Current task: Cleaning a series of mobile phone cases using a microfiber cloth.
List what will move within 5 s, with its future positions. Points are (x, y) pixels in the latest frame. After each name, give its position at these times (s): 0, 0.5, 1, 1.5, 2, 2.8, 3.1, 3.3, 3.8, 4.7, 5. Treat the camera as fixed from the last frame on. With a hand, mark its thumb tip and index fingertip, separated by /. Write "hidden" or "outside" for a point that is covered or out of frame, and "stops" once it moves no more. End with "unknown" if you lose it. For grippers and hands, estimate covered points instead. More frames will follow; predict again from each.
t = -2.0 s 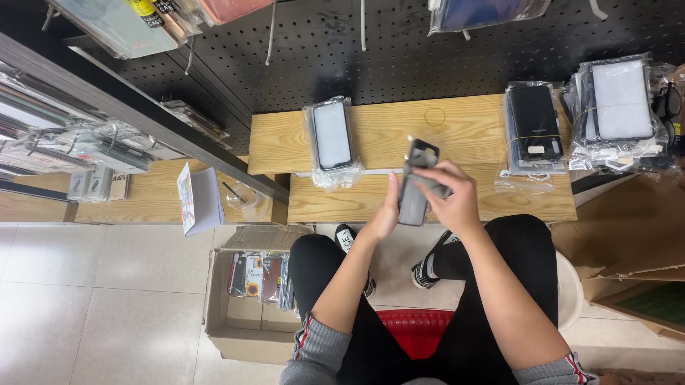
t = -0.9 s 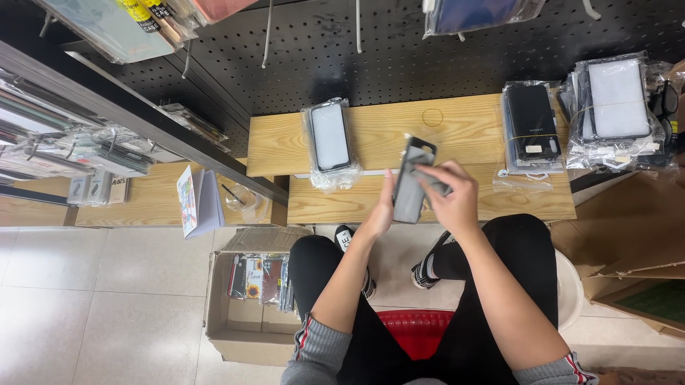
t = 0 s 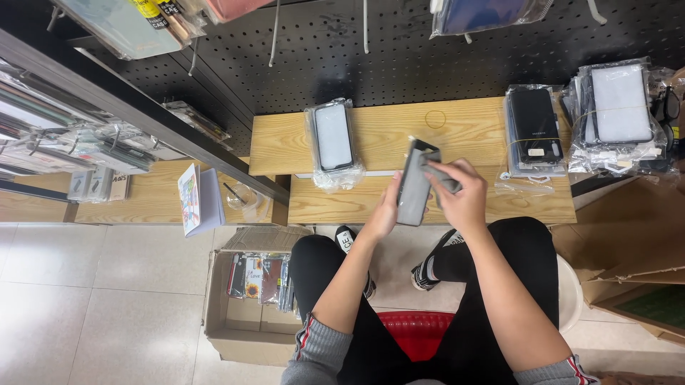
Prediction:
gray microfiber cloth: (441, 179) (439, 178) (416, 190) (441, 181) (447, 178) (432, 184) (424, 190) (439, 180) (435, 183) (431, 188) (415, 202)
black phone case with YSL logo and red lips: (416, 183) (415, 180) (387, 168) (409, 177) (417, 181) (415, 181) (408, 178) (419, 187) (415, 185) (411, 177) (395, 170)
left hand: (386, 160)/(390, 159) (390, 164)/(390, 167) (376, 164)/(374, 165) (400, 163)/(401, 163) (405, 174)/(401, 173) (385, 164)/(422, 164) (383, 160)/(417, 158) (397, 172)/(428, 177) (383, 172)/(424, 179) (401, 176)/(412, 168) (384, 170)/(403, 174)
right hand: (428, 175)/(428, 166) (429, 177)/(427, 167) (408, 195)/(402, 184) (424, 173)/(428, 165) (434, 168)/(436, 160) (418, 180)/(416, 170) (411, 188)/(407, 179) (429, 174)/(431, 164) (423, 177)/(423, 168) (417, 181)/(417, 171) (399, 199)/(395, 188)

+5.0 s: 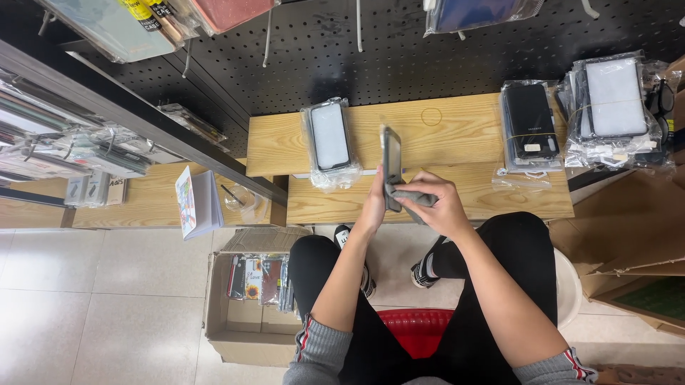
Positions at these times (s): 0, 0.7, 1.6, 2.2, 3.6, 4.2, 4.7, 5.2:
gray microfiber cloth: (412, 200) (435, 180) (425, 191) (460, 166) (448, 171) (447, 170) (434, 185) (423, 204)
black phone case with YSL logo and red lips: (392, 169) (419, 185) (385, 164) (400, 130) stops
black phone case with round white ape logo: (329, 135) (329, 135) (329, 135) (329, 135) (329, 135) (324, 121) (399, 174) (381, 165)
left hand: (381, 169)/(400, 173) (428, 171)/(429, 167) (392, 165)/(381, 153) (420, 142)/(395, 120) (350, 152)/(314, 132) (335, 134)/(322, 123) (415, 180)/(410, 165) (382, 161)/(387, 185)
right hand: (395, 198)/(391, 187) (422, 171)/(424, 163) (416, 182)/(418, 176) (461, 150)/(465, 151) (447, 158)/(451, 157) (447, 156)/(450, 153) (418, 178)/(423, 160) (401, 187)/(399, 177)

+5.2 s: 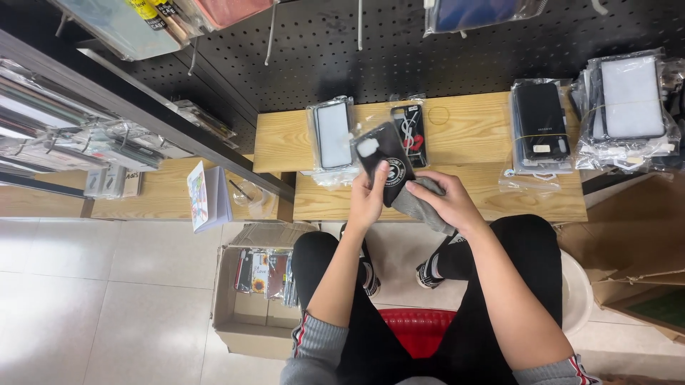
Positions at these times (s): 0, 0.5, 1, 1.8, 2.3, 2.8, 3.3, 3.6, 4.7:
gray microfiber cloth: (426, 204) (435, 173) (436, 179) (424, 189) (431, 184) (420, 188) (417, 191) (412, 200) (423, 189)
black phone case with round white ape logo: (385, 164) (393, 178) (409, 196) (396, 187) (405, 191) (403, 195) (398, 194) (399, 189) (388, 180)
left hand: (386, 160)/(391, 184) (365, 164)/(370, 158) (397, 163)/(420, 169) (387, 157)/(410, 159) (387, 165)/(406, 167) (401, 171)/(422, 185) (402, 164)/(412, 170) (382, 162)/(407, 166) (357, 162)/(371, 163)
right hand: (404, 186)/(402, 176) (429, 169)/(435, 155) (422, 172)/(421, 165) (406, 190)/(401, 181) (415, 177)/(414, 169) (404, 186)/(401, 176) (404, 188)/(399, 177) (393, 204)/(387, 194) (405, 192)/(404, 182)

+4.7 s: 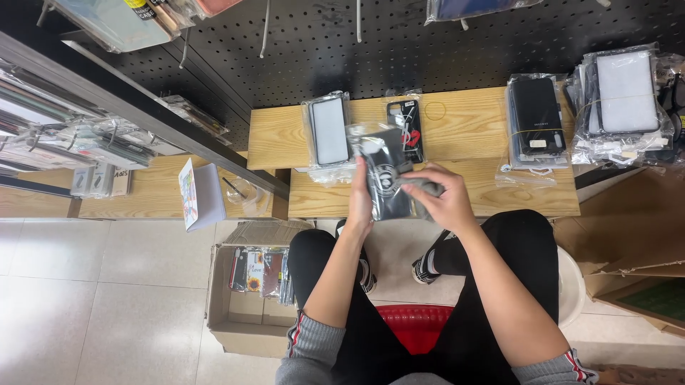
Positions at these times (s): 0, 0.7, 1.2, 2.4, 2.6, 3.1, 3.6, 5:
gray microfiber cloth: (422, 185) (425, 180) (437, 175) (447, 173) (432, 180) (445, 172) (422, 196) (411, 198)
black phone case with round white ape logo: (385, 175) (395, 178) (412, 194) (411, 192) (402, 183) (406, 188) (370, 169) (395, 179)
left hand: (355, 158)/(368, 159) (381, 147)/(397, 151) (406, 169)/(429, 192) (400, 164)/(413, 171) (393, 150)/(405, 159) (388, 161)/(404, 169) (341, 155)/(366, 152) (382, 162)/(402, 163)
right hand: (404, 187)/(402, 178) (405, 174)/(406, 164) (425, 163)/(426, 155) (434, 160)/(433, 153) (414, 175)/(414, 166) (431, 161)/(432, 153) (403, 194)/(400, 186) (390, 197)/(385, 188)

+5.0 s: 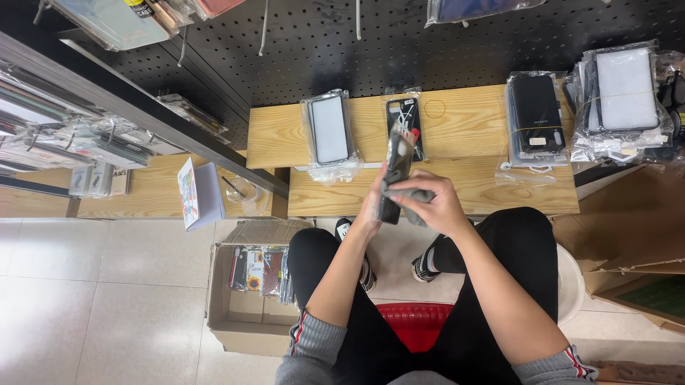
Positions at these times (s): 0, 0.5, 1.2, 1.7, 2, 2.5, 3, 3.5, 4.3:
gray microfiber cloth: (411, 198) (413, 198) (405, 203) (433, 179) (411, 204) (431, 182) (445, 174) stops
black phone case with round white ape logo: (395, 179) (395, 179) (390, 179) (399, 186) (387, 180) (397, 180) (404, 193) (391, 175) (408, 186)
left hand: (382, 162)/(402, 162) (390, 159)/(413, 163) (378, 163)/(399, 162) (390, 167)/(408, 179) (369, 166)/(399, 170) (399, 163)/(404, 157) (406, 170)/(400, 152) (382, 162)/(382, 159) (407, 158)/(404, 152)
right hand: (390, 197)/(386, 188) (394, 198)/(391, 187) (387, 214)/(381, 204) (419, 169)/(420, 160) (394, 212)/(387, 203) (414, 170)/(414, 162) (435, 159)/(436, 152) (425, 165)/(425, 157) (431, 166)/(427, 156)

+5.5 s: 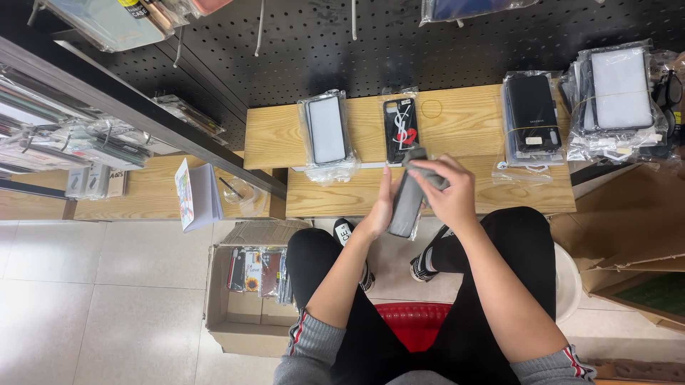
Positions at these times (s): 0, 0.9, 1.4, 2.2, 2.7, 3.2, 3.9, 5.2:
gray microfiber cloth: (427, 173) (403, 197) (409, 193) (420, 182) (433, 173) (416, 175) (423, 179) (405, 194)
black phone case with round white ape logo: (409, 197) (385, 179) (391, 181) (391, 180) (406, 189) (404, 190) (394, 182) (367, 173)
left hand: (391, 161)/(428, 167) (354, 156)/(381, 154) (379, 152)/(390, 154) (377, 153)/(382, 152) (399, 166)/(398, 166) (390, 163)/(401, 163) (386, 152)/(392, 152) (344, 153)/(370, 151)
right hand: (412, 172)/(409, 165) (389, 204)/(382, 198) (392, 195)/(386, 188) (402, 183)/(398, 175) (419, 166)/(420, 158) (404, 181)/(398, 173) (409, 176)/(407, 169) (393, 201)/(385, 193)

